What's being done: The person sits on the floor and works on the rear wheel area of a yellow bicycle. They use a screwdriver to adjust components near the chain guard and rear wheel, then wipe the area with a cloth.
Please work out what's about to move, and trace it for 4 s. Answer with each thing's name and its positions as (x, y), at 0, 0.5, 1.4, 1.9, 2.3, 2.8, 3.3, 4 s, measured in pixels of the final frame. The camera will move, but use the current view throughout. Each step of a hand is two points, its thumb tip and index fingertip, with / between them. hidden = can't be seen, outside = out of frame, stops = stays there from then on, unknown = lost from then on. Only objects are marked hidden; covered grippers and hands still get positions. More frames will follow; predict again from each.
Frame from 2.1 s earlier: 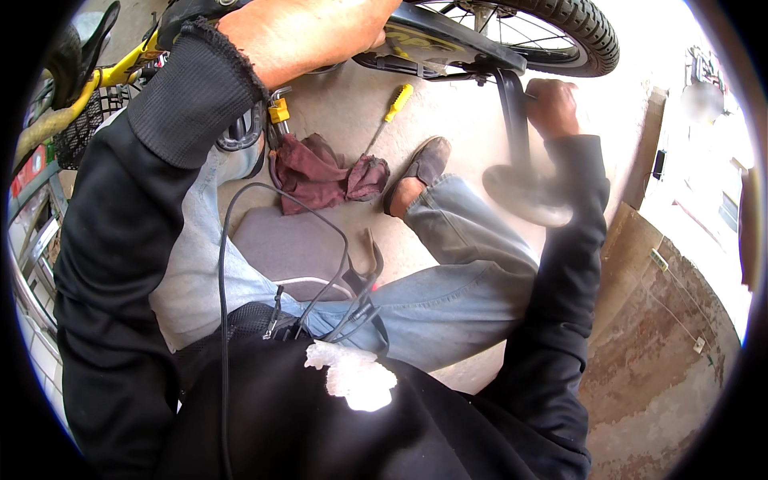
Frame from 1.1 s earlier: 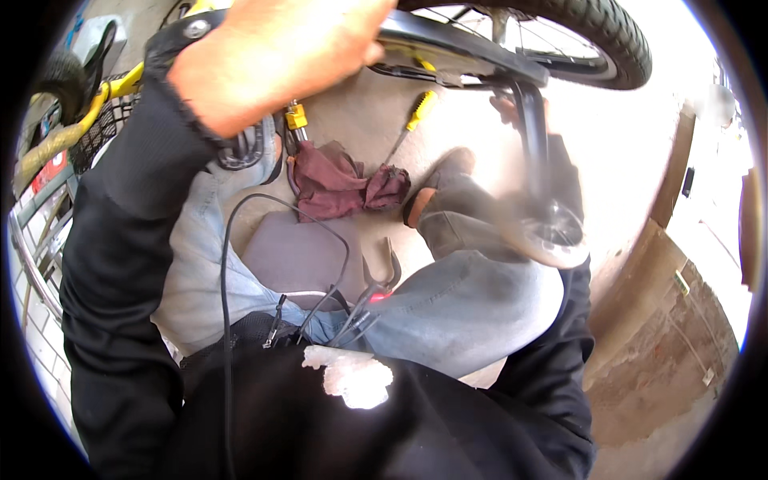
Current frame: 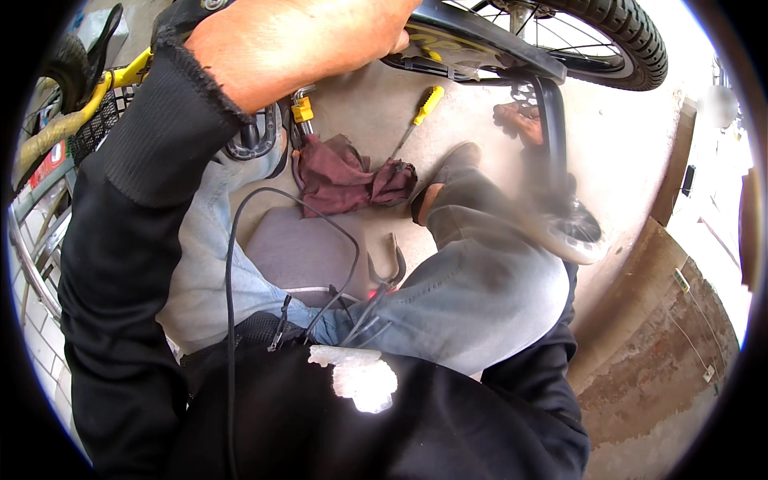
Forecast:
flat metal multi-hole wrench: (523, 96) (537, 106) (565, 101) (566, 107) (570, 103) (567, 101) (563, 98) hidden
right hand: (504, 107)/(498, 104) (541, 107)/(537, 102) (554, 100)/(560, 102) (552, 105)/(563, 109) (565, 103)/(571, 107) (564, 102)/(575, 108) (555, 94)/(569, 98) (539, 109)/(540, 111)

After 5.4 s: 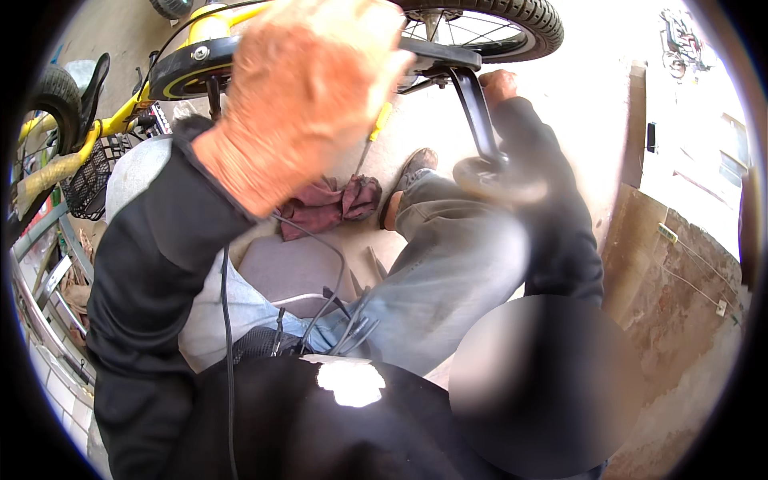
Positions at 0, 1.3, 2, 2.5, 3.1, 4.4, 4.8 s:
flat metal multi-hole wrench: hidden hidden (473, 91) (452, 83) hidden hidden hidden
left hand: (406, 69)/(398, 39) (494, 161)/(507, 161) (491, 147)/(501, 147) (484, 133)/(491, 139) (494, 150)/(505, 147) (482, 150)/(491, 159) (487, 149)/(495, 159)
right hand: (474, 91)/(476, 88) (470, 97)/(475, 96) (469, 94)/(475, 96) (464, 92)/(463, 98) (490, 101)/(474, 107) (466, 97)/(469, 89) (472, 94)/(476, 90)

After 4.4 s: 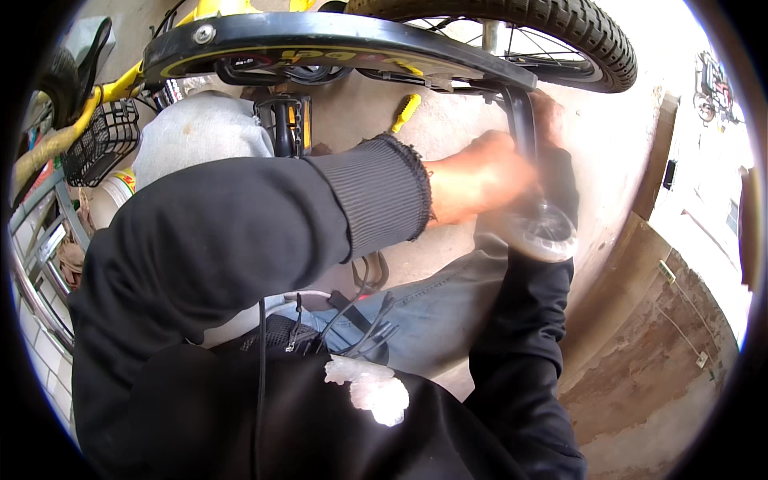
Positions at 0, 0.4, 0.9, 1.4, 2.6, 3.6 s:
left hand: (527, 176)/(532, 185) (534, 178)/(538, 187) (537, 180)/(540, 188) (542, 170)/(545, 170) (543, 176)/(547, 177) (143, 200)/(109, 164)
right hand: (508, 107)/(511, 97) (516, 106)/(519, 101) (518, 108)/(517, 104) (510, 109)/(512, 108) (524, 124)/(521, 134) (390, 215)/(415, 217)

